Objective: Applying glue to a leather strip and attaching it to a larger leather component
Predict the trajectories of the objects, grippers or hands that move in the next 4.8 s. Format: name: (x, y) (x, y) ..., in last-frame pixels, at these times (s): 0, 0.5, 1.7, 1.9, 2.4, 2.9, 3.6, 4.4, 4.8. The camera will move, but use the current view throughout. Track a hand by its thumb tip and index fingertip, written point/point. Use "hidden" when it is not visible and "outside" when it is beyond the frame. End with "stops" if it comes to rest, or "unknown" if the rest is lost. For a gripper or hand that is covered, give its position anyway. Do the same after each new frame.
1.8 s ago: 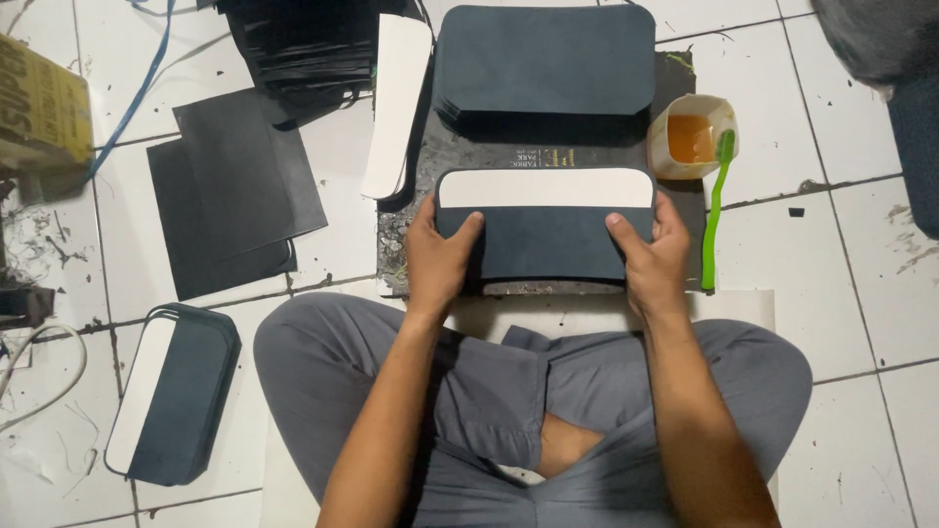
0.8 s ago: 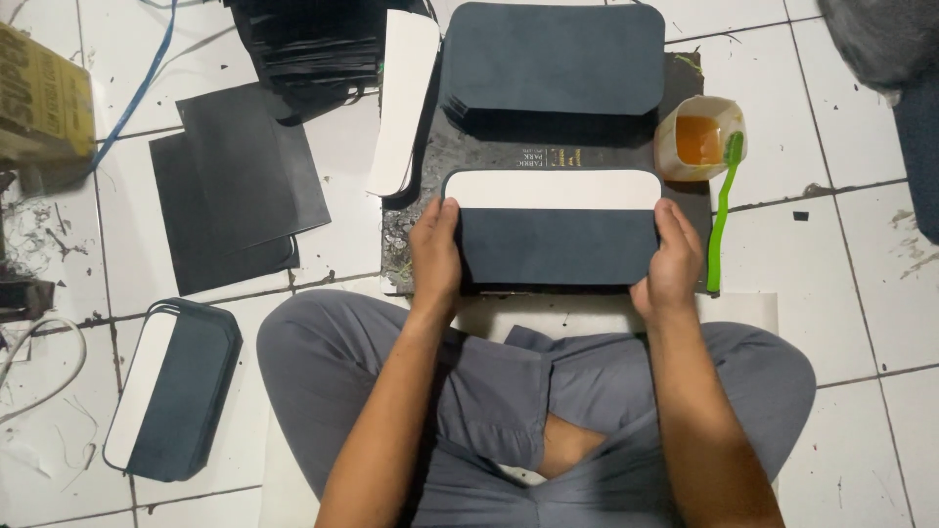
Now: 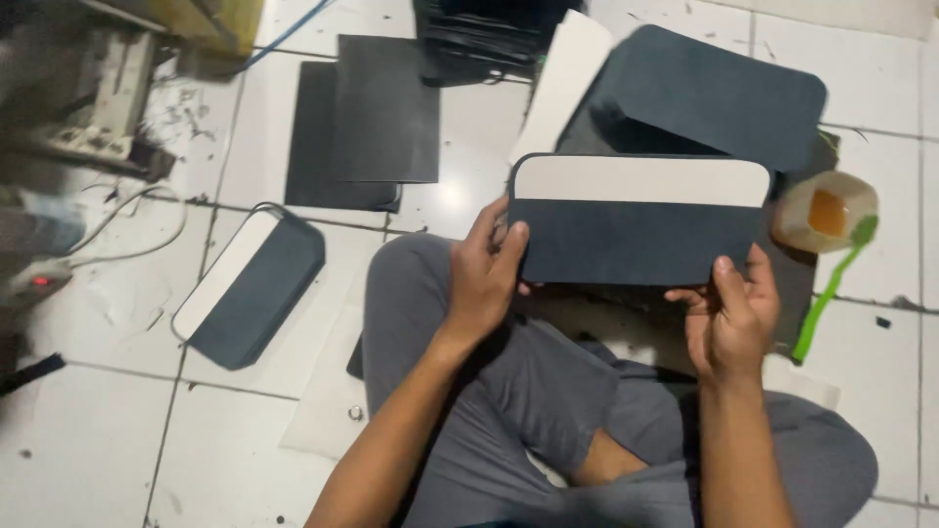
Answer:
dark leather panel with white strip: (641, 220) (292, 296) (243, 297) stops
white leather strip: (559, 91) (559, 91) (559, 91) (559, 91) (559, 91) (552, 105) (558, 108) (663, 137) (768, 227)
left hand: (524, 231)/(517, 198) (243, 375)/(238, 372) (591, 197)/(600, 181) (624, 197)/(635, 172) (540, 173)/(528, 139) (548, 164)/(529, 131) (554, 159)/(535, 134) (628, 210)/(614, 173) (635, 233)/(632, 206)
right hand: (724, 263)/(732, 237) (356, 274)/(360, 253) (621, 312)/(614, 300) (696, 261)/(694, 247) (690, 249)/(684, 236) (685, 250)/(678, 237) (684, 251)/(676, 239) (678, 260)/(669, 237) (742, 263)/(735, 252)

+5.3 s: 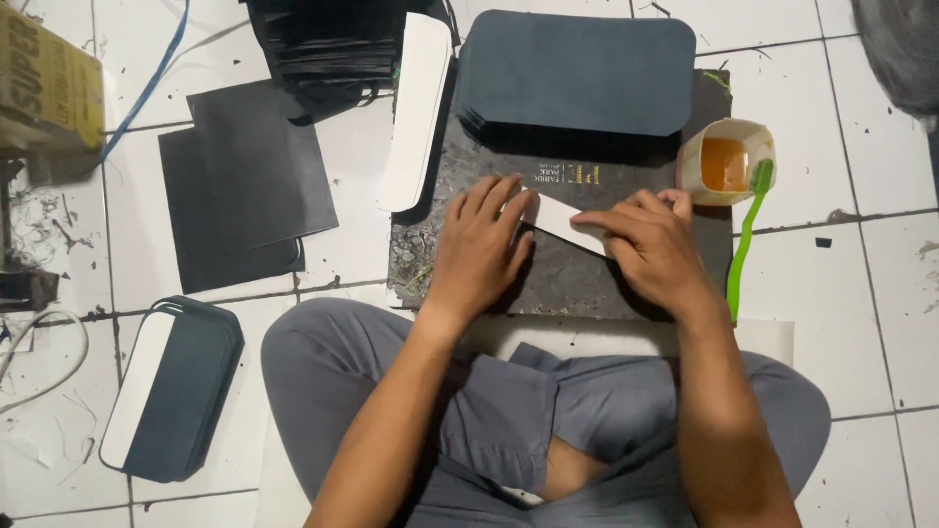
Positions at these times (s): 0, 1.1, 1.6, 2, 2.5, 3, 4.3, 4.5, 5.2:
white leather strip: (565, 221) (565, 229) (571, 226) (591, 220) (582, 222) (585, 228) (595, 234) stops
green toothbrush: (744, 239) (744, 239) (744, 239) (756, 234) (914, 236) (788, 203) (812, 266) (839, 250) (705, 262)
left hand: (527, 233)/(532, 193) (531, 247)/(531, 205) (527, 242)/(529, 211) (542, 219)/(540, 190) (535, 223)/(535, 200) (538, 229)/(538, 204) (532, 255)/(543, 223) (542, 262)/(549, 229) (539, 264)/(546, 235)
right hand: (609, 238)/(579, 219) (607, 231)/(590, 215) (615, 222)/(609, 207) (732, 257)/(758, 246) (891, 263)/(916, 229) (815, 225)/(809, 200) (837, 293)/(840, 265) (857, 307)/(863, 269) (716, 285)/(713, 264)

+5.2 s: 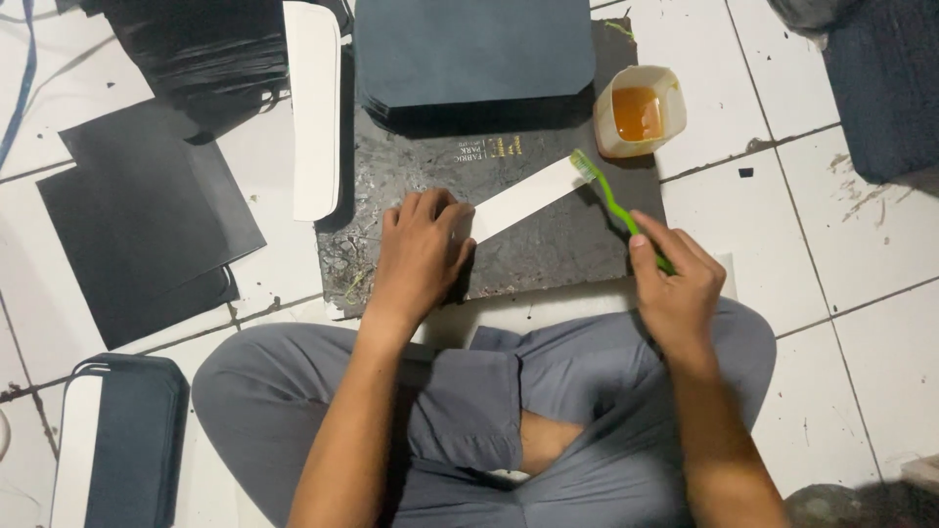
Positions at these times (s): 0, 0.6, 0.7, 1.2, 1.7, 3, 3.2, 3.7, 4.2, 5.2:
green toothbrush: (624, 214) (622, 208) (616, 207) (611, 211) (590, 222) (614, 210) (557, 244) (537, 246) (519, 264) (551, 251)
left hand: (468, 245)/(470, 213) (467, 247)/(466, 219) (467, 247)/(465, 221) (468, 248)/(462, 225) (466, 251)/(462, 223) (460, 253)/(463, 223) (452, 252)/(451, 221) (439, 268)/(434, 236) (439, 265)/(424, 237) (438, 266)/(420, 237)
right hand: (637, 234)/(631, 214) (641, 233)/(633, 212) (632, 232)/(623, 211) (628, 234)/(620, 215) (610, 238)/(601, 223) (629, 234)/(621, 216) (577, 266)/(563, 248) (555, 267)/(544, 246) (544, 281)/(526, 271) (572, 276)/(561, 259)

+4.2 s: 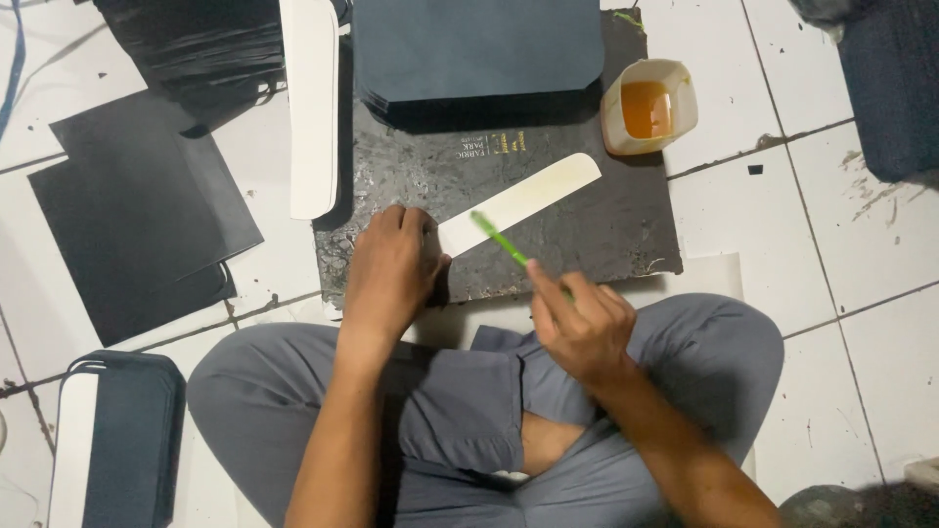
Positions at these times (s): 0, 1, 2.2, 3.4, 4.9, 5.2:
green toothbrush: (525, 261) (559, 248) (538, 271) (597, 223) (697, 136) (761, 129)
right hand: (551, 279)/(532, 269) (579, 275)/(568, 257) (567, 291)/(552, 280) (614, 250)/(607, 232) (706, 140)/(711, 123) (797, 136)/(795, 119)

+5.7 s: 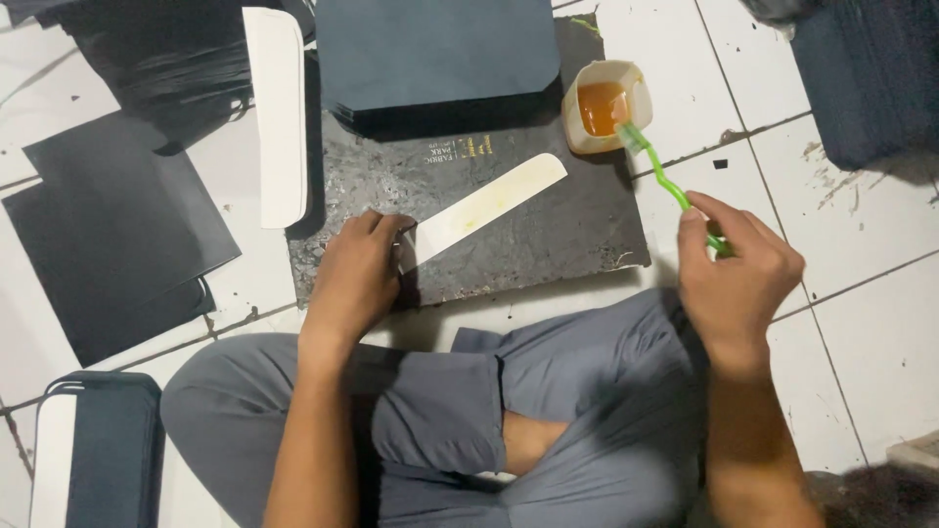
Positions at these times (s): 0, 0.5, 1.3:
green toothbrush: (678, 194) (608, 216) (505, 252)
left hand: (392, 253)/(406, 223) (390, 257)/(399, 232) (367, 267)/(382, 239)
right hand: (699, 216)/(698, 193) (625, 244)/(621, 219) (525, 276)/(516, 260)

